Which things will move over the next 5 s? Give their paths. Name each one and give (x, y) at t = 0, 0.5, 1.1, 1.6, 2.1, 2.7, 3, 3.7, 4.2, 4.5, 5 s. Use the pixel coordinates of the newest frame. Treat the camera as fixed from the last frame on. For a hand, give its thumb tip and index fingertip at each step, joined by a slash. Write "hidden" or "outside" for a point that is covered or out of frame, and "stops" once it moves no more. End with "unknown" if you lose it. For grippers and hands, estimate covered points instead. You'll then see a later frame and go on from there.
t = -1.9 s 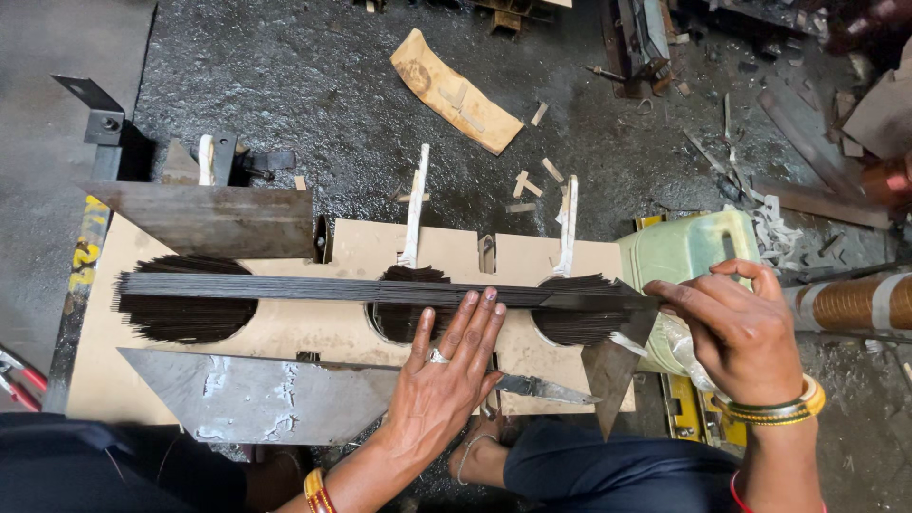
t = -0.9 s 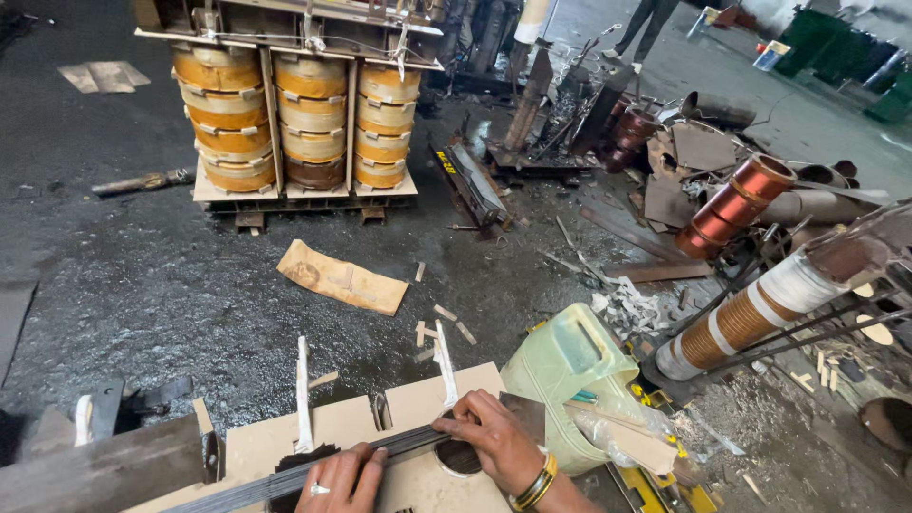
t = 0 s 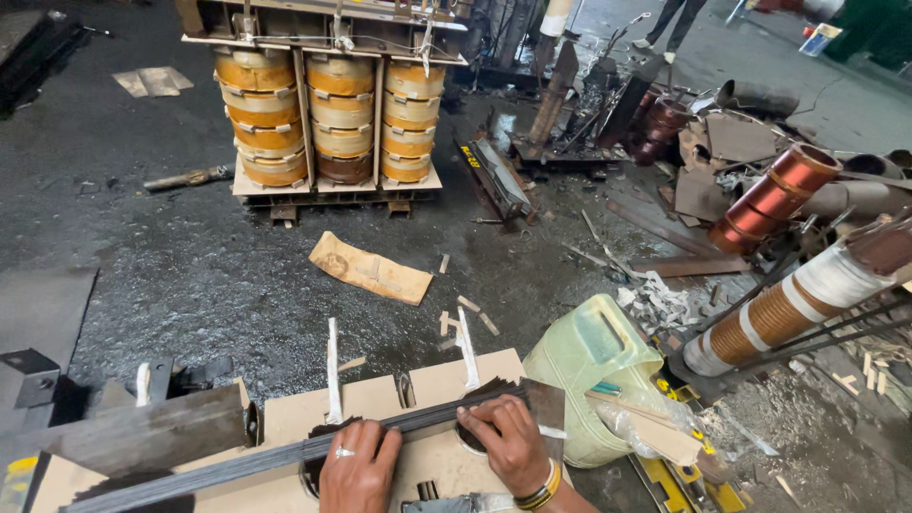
knife with taped handle: (463, 506) (463, 506) (463, 506) (463, 506) (463, 506) (463, 506) (463, 506) (415, 512) outside (478, 475) (442, 468)
trapezoid steel lamination sheet: outside outside outside outside outside outside outside outside outside (170, 439) (183, 450)
left hand: (389, 454)/(392, 431) (393, 463)/(395, 433) (428, 453)/(426, 429) (433, 450)/(432, 436) outside outside outside outside outside (153, 462)/(134, 435) (144, 488)/(133, 461)
right hand: (473, 424)/(464, 405) (485, 432)/(465, 409) (501, 417)/(494, 410) (499, 410)/(494, 401) outside/(365, 502) outside/(361, 509) outside/(361, 505) (437, 510)/(430, 482) outside/(462, 501) (513, 473)/(517, 441) (469, 483)/(477, 467)

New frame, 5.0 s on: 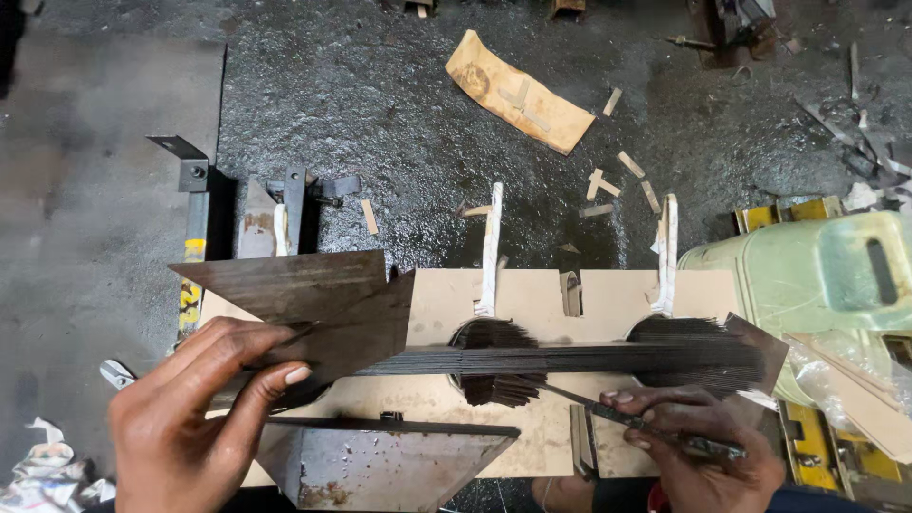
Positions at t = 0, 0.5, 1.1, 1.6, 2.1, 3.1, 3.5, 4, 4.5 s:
knife with taped handle: (616, 415) (570, 413) (543, 446) (621, 454) (544, 456) outside outside outside (541, 465)
trapezoid steel lamination sheet: (331, 335) (383, 364) (450, 383) (395, 380) (350, 378) (344, 377) (324, 372) (335, 379) (341, 364)
left hand: (294, 366)/(280, 336) (348, 378)/(350, 362) (426, 414)/(450, 369) (436, 400)/(469, 353) (461, 374)/(482, 341) (251, 361)/(243, 353) (215, 357)/(217, 352) (214, 359)/(223, 352) (213, 365)/(214, 355)
right hand: (634, 427)/(657, 423) (612, 440)/(614, 446) (558, 490)/(556, 466) (660, 476)/(656, 461) (554, 430)/(554, 397) (458, 358)/(449, 340) (428, 358)/(411, 343) (457, 363)/(444, 335) (575, 431)/(552, 392)

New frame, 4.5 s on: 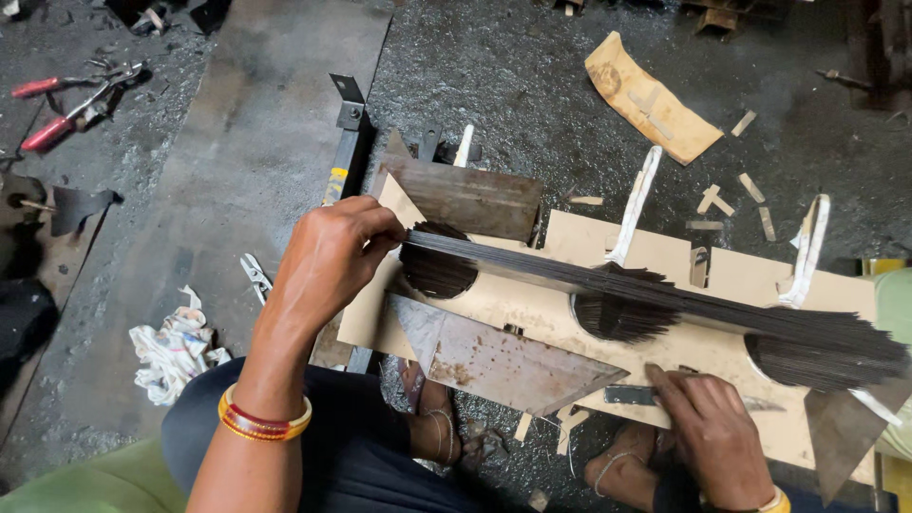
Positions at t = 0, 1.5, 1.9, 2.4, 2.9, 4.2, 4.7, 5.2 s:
knife with taped handle: (656, 398) (500, 272) (507, 263) (495, 275) (463, 305) (473, 305) (498, 286) (682, 484)
trapezoid steel lamination sheet: (492, 266) (482, 261) (476, 258) (472, 256) (491, 261) (497, 263) (482, 267) (501, 268)
left hand: (392, 239)/(396, 231) (393, 250)/(385, 236) (394, 254)/(385, 240) (395, 250)/(385, 240) (394, 251)/(383, 249) (386, 241)/(385, 241) stops
right hand: (666, 405)/(652, 361) (519, 312)/(530, 301) (521, 295)/(521, 293) (503, 288)/(503, 284) (481, 348)/(477, 349) (483, 329)/(490, 326) (509, 304)/(509, 300) (666, 440)/(665, 427)

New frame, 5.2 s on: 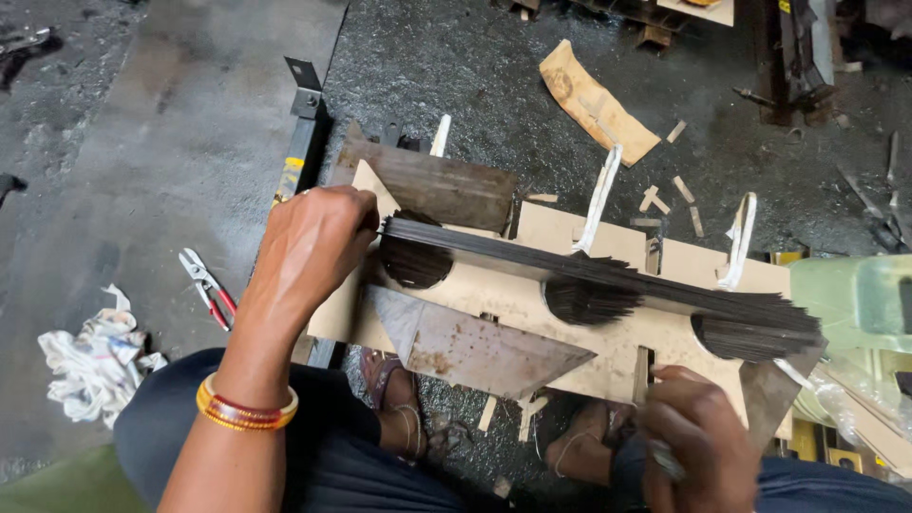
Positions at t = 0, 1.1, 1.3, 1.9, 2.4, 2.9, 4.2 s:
knife with taped handle: (658, 449) (661, 378) stops
left hand: (360, 227)/(358, 224) (391, 225)/(365, 241) (398, 230)/(369, 242) (408, 229)/(370, 238) (409, 232)/(382, 237) (415, 236)/(383, 239) (390, 245)/(360, 255)
right hand: (636, 413)/(638, 400) (631, 304)/(624, 281) (637, 304)/(624, 285) (643, 306)/(631, 296) (649, 307)/(638, 296) (651, 307)/(641, 308) (646, 324)/(640, 312)

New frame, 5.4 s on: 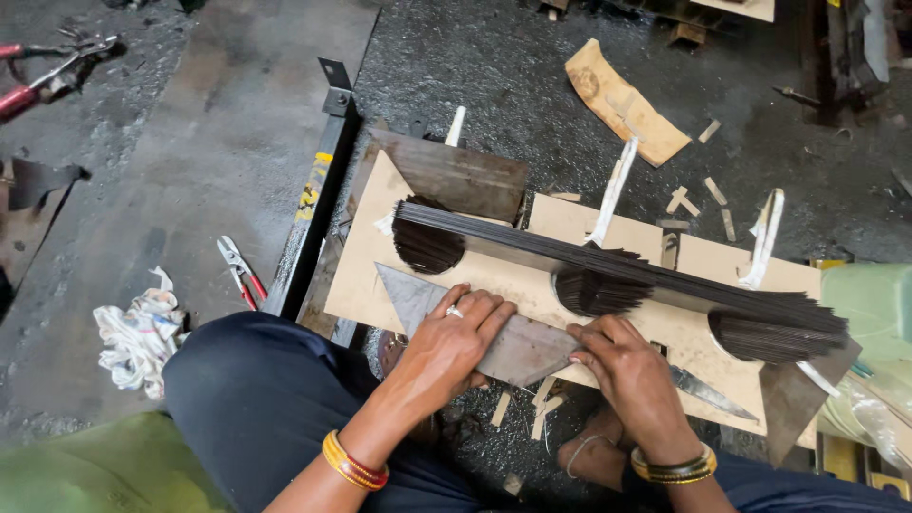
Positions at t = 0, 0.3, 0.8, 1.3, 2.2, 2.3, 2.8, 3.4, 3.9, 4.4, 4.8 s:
trapezoid steel lamination sheet: (487, 336) (487, 338) (494, 335) (564, 321) (625, 199) (611, 197) (598, 209) (517, 236) (492, 239) (485, 238) (493, 241)
left hand: (478, 382)/(510, 300) (477, 384)/(511, 300) (485, 383)/(512, 298) (552, 371)/(541, 275) (497, 309)/(520, 251) (498, 311)/(520, 252) (502, 313)/(521, 254) (481, 284)/(490, 252) (430, 229)/(444, 188) (426, 241)/(429, 213) (425, 244)/(430, 219)
right hand: (568, 357)/(566, 326) (585, 354)/(574, 323) (588, 356)/(585, 318) (726, 333)/(760, 282) (626, 253)/(632, 232) (620, 249)/(626, 235) (620, 252)/(620, 243) (575, 258)/(575, 240) (565, 259)/(550, 234) (561, 263)/(554, 252) (563, 274)/(546, 248)

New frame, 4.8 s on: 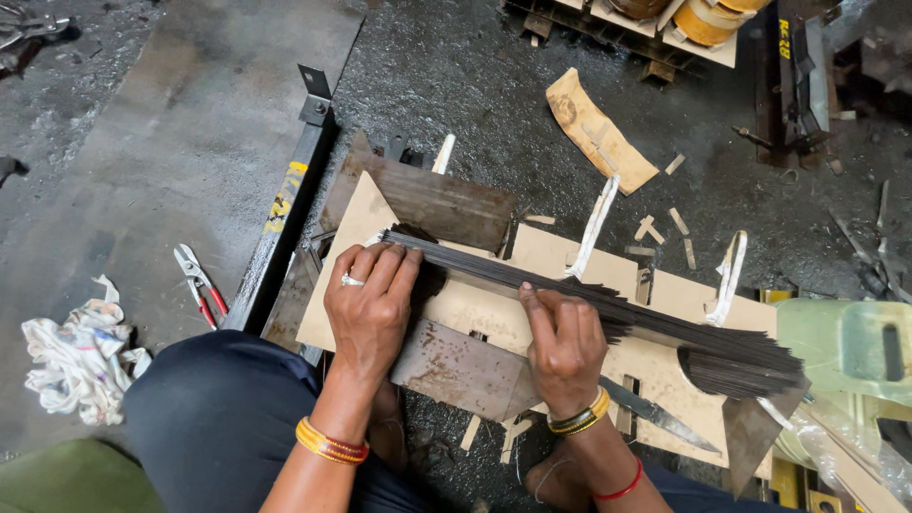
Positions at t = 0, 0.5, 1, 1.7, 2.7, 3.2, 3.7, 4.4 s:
knife with taped handle: (648, 410) (648, 410) (648, 410) (648, 410) (648, 412) (740, 338) (633, 333) (674, 309)
trapezoid steel lamination sheet: (456, 368) (456, 368) (484, 383) (495, 396) (528, 362) (548, 196) (577, 194) (586, 174)
left hand: (407, 273)/(413, 248) (399, 284)/(412, 246) (450, 413)/(488, 324) (453, 416)/(486, 322) (464, 369)/(508, 348) (456, 254)/(459, 206) (478, 269)/(484, 226) (494, 279)/(504, 234)
right hand: (544, 307)/(529, 281) (540, 307)/(528, 287) (556, 402)/(554, 367) (579, 393)/(562, 362) (652, 432)/(651, 411) (687, 379)/(702, 375) (619, 434)/(615, 416) (640, 359)/(649, 353)

